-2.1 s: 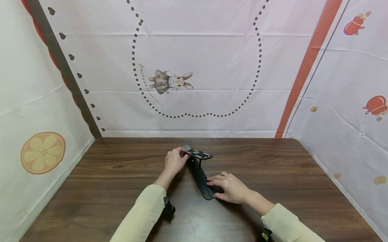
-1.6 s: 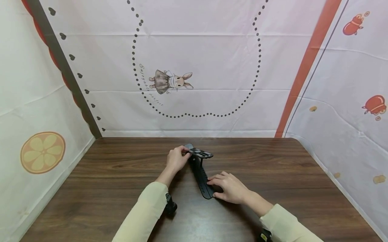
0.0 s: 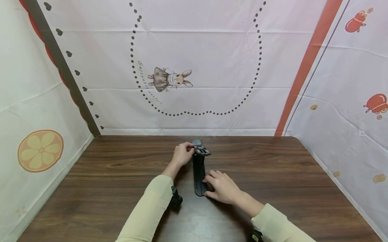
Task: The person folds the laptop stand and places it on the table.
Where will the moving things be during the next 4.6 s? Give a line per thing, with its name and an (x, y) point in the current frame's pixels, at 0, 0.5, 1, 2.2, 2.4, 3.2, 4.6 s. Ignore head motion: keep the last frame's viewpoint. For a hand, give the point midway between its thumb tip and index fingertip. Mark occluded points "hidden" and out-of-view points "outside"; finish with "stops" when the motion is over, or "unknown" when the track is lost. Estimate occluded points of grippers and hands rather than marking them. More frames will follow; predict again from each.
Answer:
left hand: (192, 147) (191, 146) (191, 147) (189, 149) (189, 150) (190, 156) (192, 157)
right hand: (201, 189) (199, 190) (198, 190) (200, 179) (202, 176) (204, 163) (200, 159)

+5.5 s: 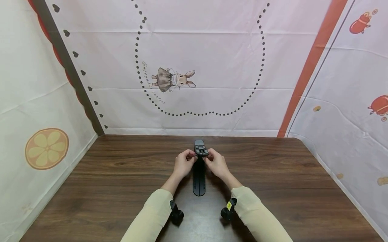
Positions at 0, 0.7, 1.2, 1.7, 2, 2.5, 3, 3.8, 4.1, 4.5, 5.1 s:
left hand: (194, 157) (194, 156) (194, 155) (194, 153) (194, 153) (194, 153) (194, 152) (194, 151) (194, 150) (192, 148) (195, 147)
right hand: (202, 158) (202, 157) (203, 155) (202, 154) (202, 153) (203, 153) (203, 152) (203, 151) (204, 150) (204, 149) (203, 147)

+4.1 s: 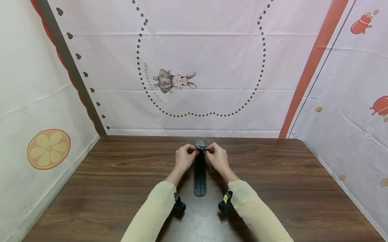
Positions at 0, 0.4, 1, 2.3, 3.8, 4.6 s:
left hand: (195, 151) (193, 149) (196, 147) (195, 153) (193, 161) (193, 162)
right hand: (204, 151) (205, 149) (204, 148) (203, 153) (203, 161) (203, 162)

